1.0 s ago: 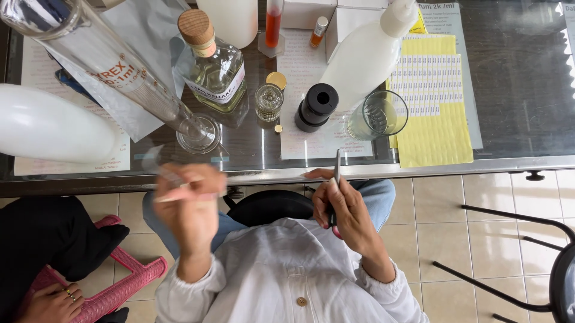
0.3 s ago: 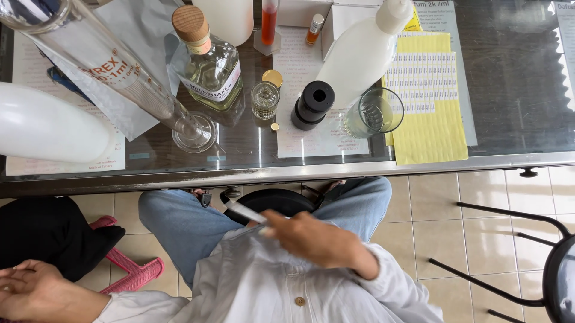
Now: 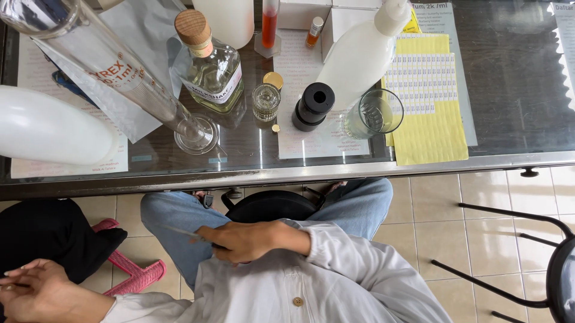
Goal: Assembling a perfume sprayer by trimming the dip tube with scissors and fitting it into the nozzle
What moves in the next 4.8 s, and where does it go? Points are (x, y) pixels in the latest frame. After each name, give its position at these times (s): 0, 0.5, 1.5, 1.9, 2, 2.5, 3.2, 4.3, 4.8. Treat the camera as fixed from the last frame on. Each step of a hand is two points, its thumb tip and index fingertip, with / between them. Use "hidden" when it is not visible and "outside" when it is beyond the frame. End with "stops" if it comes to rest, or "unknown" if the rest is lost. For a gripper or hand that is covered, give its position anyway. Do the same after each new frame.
scissors with black and pink handles: (205, 239) (194, 239) (47, 258) (26, 266) (23, 266) hidden hidden hidden hidden
left hand: outside outside (8, 265)/(25, 259) outside/(14, 261) outside/(11, 261) outside (155, 157)/(162, 157) (152, 137)/(161, 142) (153, 137)/(162, 143)
right hand: (214, 253)/(194, 244) (191, 253)/(194, 241) (276, 192)/(255, 192) (346, 174)/(322, 178) (347, 171)/(323, 175) (335, 165)/(311, 173) (330, 175)/(309, 175) stops

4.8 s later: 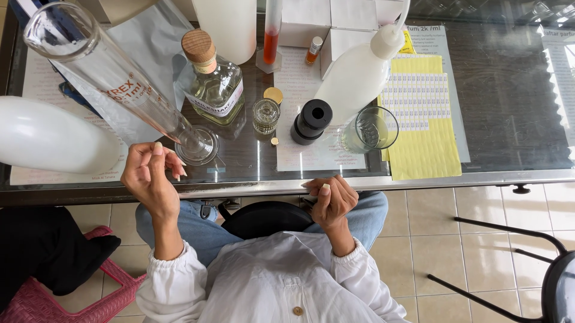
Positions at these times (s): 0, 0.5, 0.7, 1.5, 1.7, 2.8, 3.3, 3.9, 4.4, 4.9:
tall glass Pyrex measuring cylinder: (128, 89) (128, 89) (128, 89) (128, 89) (128, 89) (111, 78) stops
small ribbed glass perfume bottle: (265, 115) (265, 115) (265, 115) (265, 115) (265, 115) (265, 115) (265, 115) (268, 116) (247, 133) (245, 134)
tiny gold sprayer cap: (275, 141) (275, 141) (275, 141) (275, 141) (275, 141) (275, 141) (275, 147) (286, 142) (269, 134) (263, 125)
left hand: (158, 147)/(167, 152) (159, 145)/(168, 152) (159, 145)/(168, 152) (158, 146)/(167, 152) (158, 146)/(167, 151) (201, 132)/(168, 117) (212, 161)/(175, 157) (277, 130)/(260, 80) (259, 145)/(236, 105) (258, 144)/(236, 108)
right hand: (327, 189)/(307, 187) (326, 188)/(307, 188) (326, 188)/(307, 188) (326, 188)/(308, 188) (326, 188)/(308, 188) (281, 156)/(287, 147) (271, 150)/(278, 144) (282, 146)/(288, 142) (267, 139)/(269, 131) (263, 134)/(264, 122)

